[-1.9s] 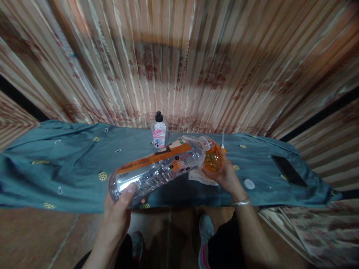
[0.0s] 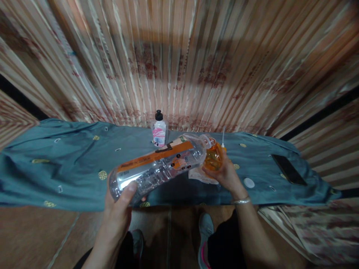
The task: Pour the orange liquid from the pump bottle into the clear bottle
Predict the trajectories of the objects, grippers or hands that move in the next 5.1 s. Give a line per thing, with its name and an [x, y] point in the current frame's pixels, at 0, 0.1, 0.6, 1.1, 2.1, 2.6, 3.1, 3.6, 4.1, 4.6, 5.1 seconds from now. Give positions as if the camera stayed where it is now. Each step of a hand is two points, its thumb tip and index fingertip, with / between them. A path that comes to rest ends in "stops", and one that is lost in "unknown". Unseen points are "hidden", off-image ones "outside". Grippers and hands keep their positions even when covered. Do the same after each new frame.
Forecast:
left hand: [138, 178]/[132, 168] [137, 178]/[131, 168] [138, 178]/[132, 168] [137, 178]/[132, 167] [137, 177]/[132, 168] [138, 177]/[132, 167] [138, 178]/[132, 167] [139, 178]/[133, 168] [135, 177]/[133, 166] [138, 180]/[133, 163] [145, 186]/[133, 166]

